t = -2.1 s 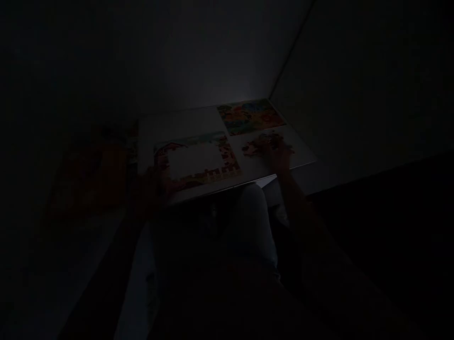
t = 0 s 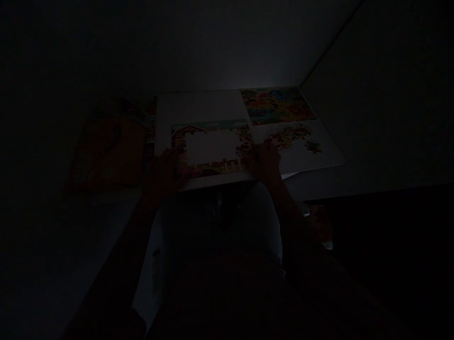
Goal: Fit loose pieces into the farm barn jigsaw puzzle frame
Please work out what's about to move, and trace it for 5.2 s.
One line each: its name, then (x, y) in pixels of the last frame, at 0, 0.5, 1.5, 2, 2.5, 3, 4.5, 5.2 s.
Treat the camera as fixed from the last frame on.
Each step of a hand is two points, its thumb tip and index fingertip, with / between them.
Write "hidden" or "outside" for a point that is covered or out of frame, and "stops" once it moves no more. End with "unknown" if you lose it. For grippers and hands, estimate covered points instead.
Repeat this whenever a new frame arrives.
red barn puzzle piece: (243, 150) (240, 150) (212, 144) (212, 144) (212, 144) (212, 144) (211, 145) (206, 146)
green and blue puzzle piece: (314, 147) (314, 147) (318, 148) (312, 148) (288, 150) (213, 160) (208, 154) (208, 154)
right hand: (248, 154)/(251, 146) (237, 166)/(240, 150) (305, 148)/(314, 142) (306, 148)/(315, 146) (281, 154)/(289, 146) (212, 169)/(214, 159) (217, 149)/(217, 140) (210, 159)/(208, 145)

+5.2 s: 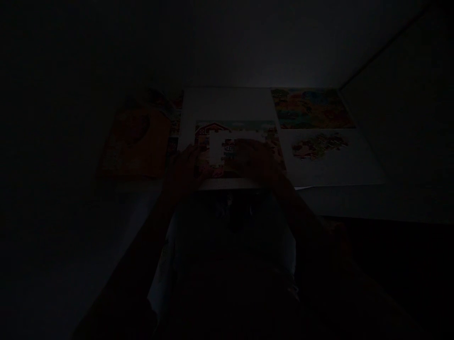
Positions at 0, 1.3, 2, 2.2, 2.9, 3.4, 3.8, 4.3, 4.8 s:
cow-spotted puzzle piece: hidden (301, 148) (300, 147) (299, 146) (259, 155) (257, 159) (258, 154) stops
right hand: (232, 159)/(232, 144) (297, 154)/(320, 140) (299, 153)/(312, 143) (297, 155)/(312, 144) (265, 166)/(277, 152) (254, 182)/(259, 164) (248, 180)/(257, 159) stops

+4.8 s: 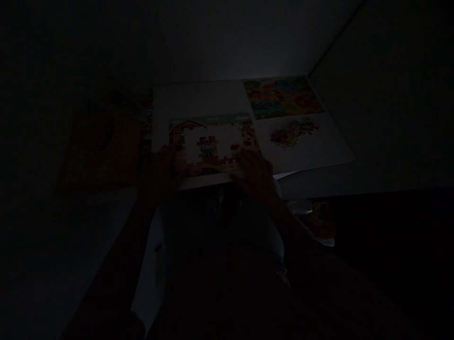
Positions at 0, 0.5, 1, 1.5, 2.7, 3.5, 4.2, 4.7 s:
dark red puzzle piece: hidden hidden (277, 136) (277, 137) (231, 157) (204, 158) (189, 150) (187, 145)
right hand: (230, 174)/(236, 153) (234, 174)/(237, 155) (279, 150)/(292, 137) (272, 141)/(281, 132) (227, 183)/(230, 161) (197, 186)/(200, 159) (189, 164)/(189, 145) (185, 164)/(187, 148)

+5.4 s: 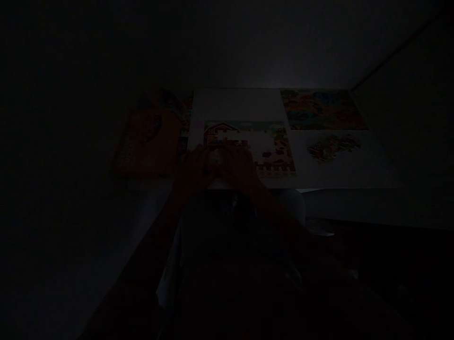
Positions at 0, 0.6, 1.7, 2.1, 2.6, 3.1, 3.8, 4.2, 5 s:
red and white puzzle piece: hidden hidden (318, 150) (317, 149) (301, 149) (271, 155) (244, 158) (238, 144) (237, 138)
left hand: (213, 168)/(211, 148) (221, 166)/(221, 147) (213, 164)/(205, 142) stops
right hand: (215, 163)/(217, 149) (252, 164)/(254, 151) (274, 163)/(277, 155) (313, 158)/(330, 147) (298, 163)/(312, 146) (268, 167)/(278, 148) (241, 186)/(243, 166) (231, 170)/(233, 149) (230, 153)/(234, 137)

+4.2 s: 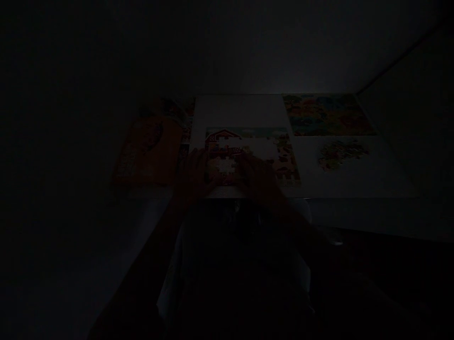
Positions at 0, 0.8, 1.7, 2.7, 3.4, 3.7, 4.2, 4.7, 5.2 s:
red and white puzzle piece: (240, 152) (238, 146) (238, 143) stops
yellow-green puzzle piece: hidden hidden hidden hidden hidden (331, 159) (326, 162) (327, 163) (295, 165)
right hand: (232, 178)/(235, 156) (232, 161)/(236, 144) (234, 159)/(236, 144) (236, 162)/(238, 143) (242, 162)/(243, 146) (310, 162)/(322, 152) (319, 167)/(336, 160) (322, 168)/(334, 164) (290, 174)/(292, 161)

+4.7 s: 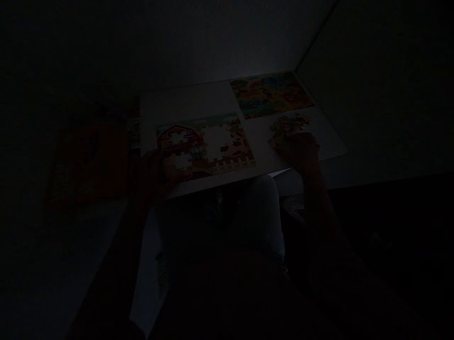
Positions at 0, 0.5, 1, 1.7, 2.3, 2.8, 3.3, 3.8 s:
yellow-green puzzle piece: (277, 141) (247, 149) (242, 149) (242, 150) (241, 152) (214, 155) (209, 154) (209, 154)
right hand: (274, 146)/(284, 141) (245, 159)/(246, 145) (238, 160)/(245, 146) (246, 155)/(245, 146) (240, 165)/(240, 152) (213, 176)/(215, 152) (207, 179)/(209, 161) (208, 181)/(208, 162)

